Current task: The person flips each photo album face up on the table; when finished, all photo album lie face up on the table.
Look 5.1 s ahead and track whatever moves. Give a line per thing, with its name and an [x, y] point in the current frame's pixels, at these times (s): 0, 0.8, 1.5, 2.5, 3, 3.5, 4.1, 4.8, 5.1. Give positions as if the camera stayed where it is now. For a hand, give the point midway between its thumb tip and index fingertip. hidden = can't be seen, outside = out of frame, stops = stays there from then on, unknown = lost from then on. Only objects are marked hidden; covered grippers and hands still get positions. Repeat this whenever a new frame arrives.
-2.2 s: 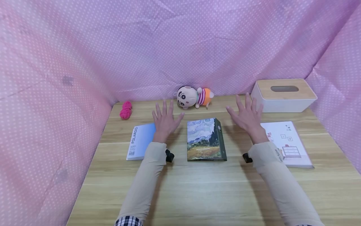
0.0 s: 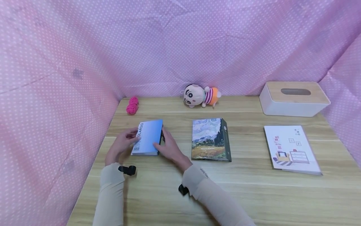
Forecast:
blue Polaroid photo album: [147, 137] [151, 133] [150, 132] [139, 131] [134, 131] [132, 133] [134, 135] stops
left hand: [136, 133] [141, 131] [143, 127] [131, 121] [126, 122] [120, 127] [119, 131] stops
right hand: [156, 134] [153, 127] [152, 125] [141, 128] [136, 134] [136, 139] [138, 140] unknown

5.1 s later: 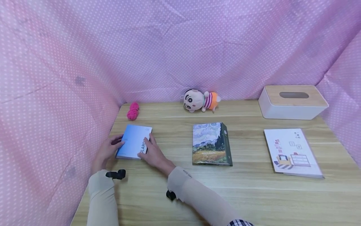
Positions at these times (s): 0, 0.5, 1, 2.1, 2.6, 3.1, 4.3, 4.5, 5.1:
green landscape painting photo album: [212, 144] [212, 144] [212, 144] [212, 144] [212, 144] [212, 143] [210, 140] [208, 140] [202, 138]
left hand: [120, 139] [120, 131] [138, 125] [195, 143] [197, 141] [198, 141] [200, 140] [199, 139] [195, 129]
right hand: [139, 146] [149, 137] [182, 125] [226, 135] [223, 137] [223, 135] [221, 131] [218, 130] [206, 128]

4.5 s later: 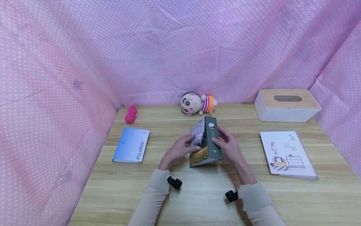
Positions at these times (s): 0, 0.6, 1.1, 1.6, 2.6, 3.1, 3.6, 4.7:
green landscape painting photo album: [205, 142] [199, 140] [191, 140] [184, 141] [176, 143] [175, 145] [173, 146] [172, 147]
left hand: [196, 142] [193, 131] [186, 128] [178, 128] [165, 133] [162, 136] [159, 140] [156, 140]
right hand: [214, 132] [203, 130] [195, 130] [189, 134] [182, 145] [179, 147] [178, 149] unknown

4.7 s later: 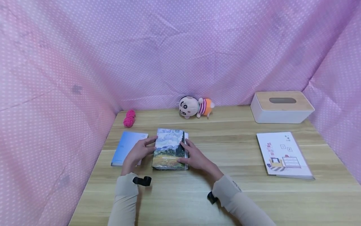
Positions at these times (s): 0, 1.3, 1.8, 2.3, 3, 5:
left hand: [155, 143] [201, 134] [230, 142] [248, 148] [268, 157] [274, 163]

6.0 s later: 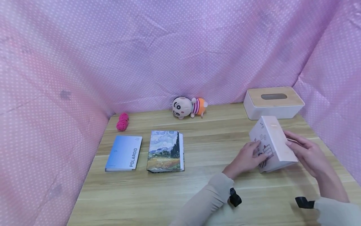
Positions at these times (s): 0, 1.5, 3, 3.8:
white cartoon illustrated photo album: [272, 144] [244, 146] [238, 150] hidden
left hand: [265, 147] [239, 138] [225, 143] unknown
right hand: [288, 138] [253, 146] [246, 150] unknown

